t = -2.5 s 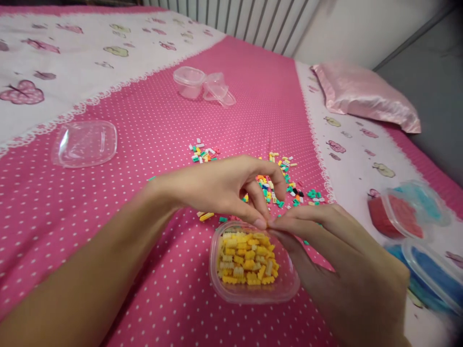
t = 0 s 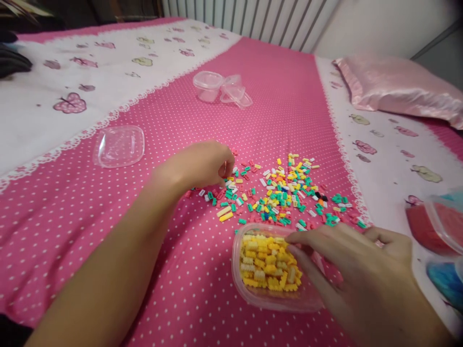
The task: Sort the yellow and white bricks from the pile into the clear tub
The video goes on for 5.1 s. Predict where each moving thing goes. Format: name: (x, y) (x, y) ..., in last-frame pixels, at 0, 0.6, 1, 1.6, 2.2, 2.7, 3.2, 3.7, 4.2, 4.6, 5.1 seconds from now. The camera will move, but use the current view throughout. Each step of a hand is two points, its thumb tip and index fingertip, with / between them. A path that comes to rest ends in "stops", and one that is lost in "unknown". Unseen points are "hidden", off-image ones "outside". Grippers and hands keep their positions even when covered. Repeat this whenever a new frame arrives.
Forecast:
small yellow brick: hidden hidden (289, 236) (279, 240) (276, 263) (272, 264) hidden hidden hidden hidden hidden
small yellow brick: hidden hidden hidden hidden hidden hidden hidden hidden (294, 241) (276, 260) (274, 259)
left hand: (221, 179)/(226, 177) (226, 170)/(228, 175) (285, 232)/(288, 235) (278, 240)/(303, 222) (271, 205)/(282, 191) (260, 187)/(261, 178) (235, 179)/(237, 179) (240, 180)/(239, 181) (293, 243)/(289, 244) (245, 195)/(239, 190) (227, 191)/(230, 186)
right hand: (301, 246)/(293, 243) (301, 238)/(295, 238) (303, 238)/(288, 232) (290, 244)/(284, 247) (294, 257)/(287, 273) (287, 256)/(280, 276) (298, 237)/(289, 246) (305, 226)/(297, 235) (304, 239)/(306, 248) (288, 255)/(284, 268) (287, 251)/(281, 262)

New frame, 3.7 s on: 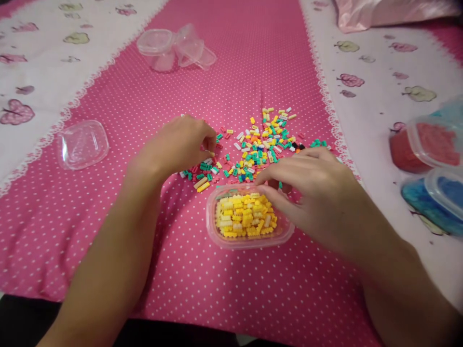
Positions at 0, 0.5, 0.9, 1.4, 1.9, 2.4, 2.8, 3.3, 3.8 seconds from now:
small yellow brick: hidden (253, 196) (246, 216) (245, 215) hidden hidden hidden hidden hidden
small yellow brick: hidden hidden hidden hidden hidden (228, 170) (240, 201) (225, 218) (223, 220)
left hand: (208, 153)/(209, 154) (253, 197)/(249, 200) (210, 166)/(206, 163) (197, 167)/(201, 161) (206, 158)/(217, 158) (228, 170)/(228, 173) (239, 202)/(237, 207) (221, 163)/(219, 158) (210, 160)/(211, 156)
right hand: (265, 180)/(261, 190) (263, 192)/(262, 199) (256, 210)/(252, 221) (255, 206)/(251, 217) (258, 199)/(246, 200) (259, 186)/(250, 187) (246, 200)/(246, 208) (235, 209)/(231, 222) (234, 212)/(228, 221)

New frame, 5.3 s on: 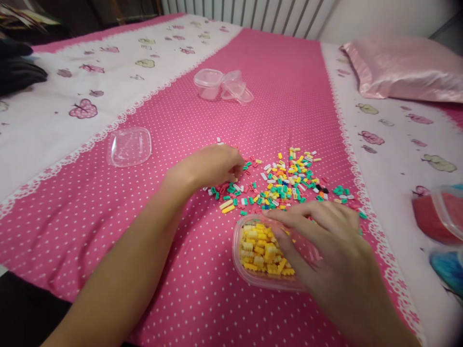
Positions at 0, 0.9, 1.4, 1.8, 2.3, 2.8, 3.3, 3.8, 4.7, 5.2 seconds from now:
small yellow brick: hidden (263, 241) (261, 253) (259, 251) hidden hidden hidden hidden hidden hidden
small yellow brick: hidden hidden hidden hidden hidden (263, 196) (283, 217) (246, 248) hidden hidden
left hand: (231, 177)/(235, 182) (268, 219)/(264, 205) (259, 205)/(261, 198) (254, 191)/(255, 189) (214, 169)/(218, 168) (259, 196)/(254, 196) (275, 210)/(279, 219) (218, 161)/(223, 164) (195, 180)/(194, 183) (262, 223)/(271, 221)
right hand: (278, 224)/(266, 217) (277, 236)/(271, 247) (272, 246)/(266, 259) (278, 243)/(266, 258) (277, 239)/(270, 245) (289, 220)/(283, 215) (296, 224)/(294, 229) (265, 246)/(250, 249) (270, 241)/(255, 244) (284, 227)/(276, 229)

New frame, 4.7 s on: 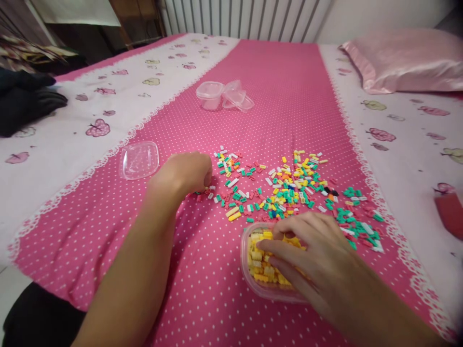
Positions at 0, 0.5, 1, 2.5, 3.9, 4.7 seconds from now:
pale yellow brick: hidden (274, 232) (284, 239) (287, 254) hidden hidden
pale yellow brick: hidden hidden hidden hidden (296, 225) (290, 251)
left hand: (202, 188)/(201, 191) (269, 230)/(278, 228) (283, 241)/(294, 220) (233, 169)/(235, 170) (298, 231)/(299, 231) (255, 171)/(252, 170)
right hand: (279, 248)/(264, 251) (292, 234)/(284, 236) (298, 241)/(292, 245) (301, 246)/(292, 258) (303, 226)/(301, 230) (315, 252)/(296, 259)

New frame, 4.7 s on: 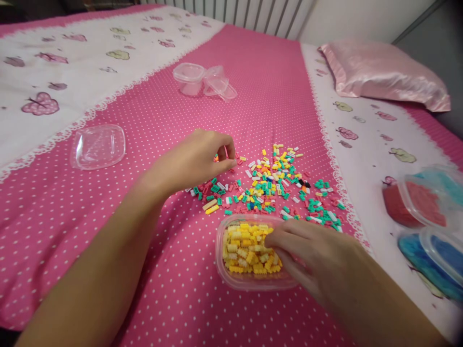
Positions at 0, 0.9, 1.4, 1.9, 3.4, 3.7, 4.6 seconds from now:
small yellow brick: hidden hidden hidden hidden (269, 224) (272, 217) (258, 265)
left hand: (233, 163)/(231, 163) (229, 162)/(225, 160) (223, 158)/(221, 158) (196, 152)/(201, 152) (271, 226)/(271, 223) (277, 227)/(274, 219) (250, 180)/(244, 170)
right hand: (288, 242)/(270, 250) (281, 243)/(268, 251) (284, 244)/(268, 250) (287, 241)/(267, 242) (277, 223)/(270, 223) (280, 220)/(270, 221) (282, 254)/(266, 276)

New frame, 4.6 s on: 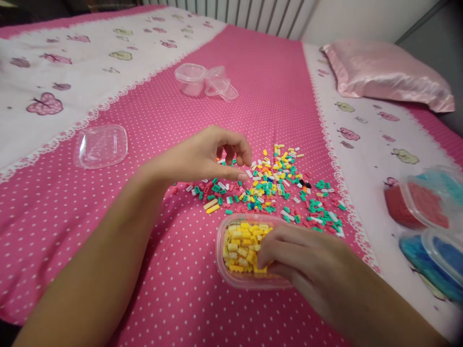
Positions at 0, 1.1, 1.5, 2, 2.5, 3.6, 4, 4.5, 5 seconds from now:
left hand: (250, 180)/(245, 170) (209, 148)/(213, 150) (204, 153)/(208, 153) (211, 149)/(208, 148) (247, 171)/(249, 163) (234, 158)/(229, 155) (226, 151)/(223, 151) (192, 141)/(199, 144) (197, 146)/(204, 137)
right hand: (282, 254)/(266, 275) (272, 250)/(254, 266) (291, 195)/(277, 191) (363, 249)/(351, 237) (337, 245)/(329, 230) (260, 244)/(256, 257) (264, 242)/(264, 266) (310, 219)/(304, 218) (322, 208)/(308, 208)

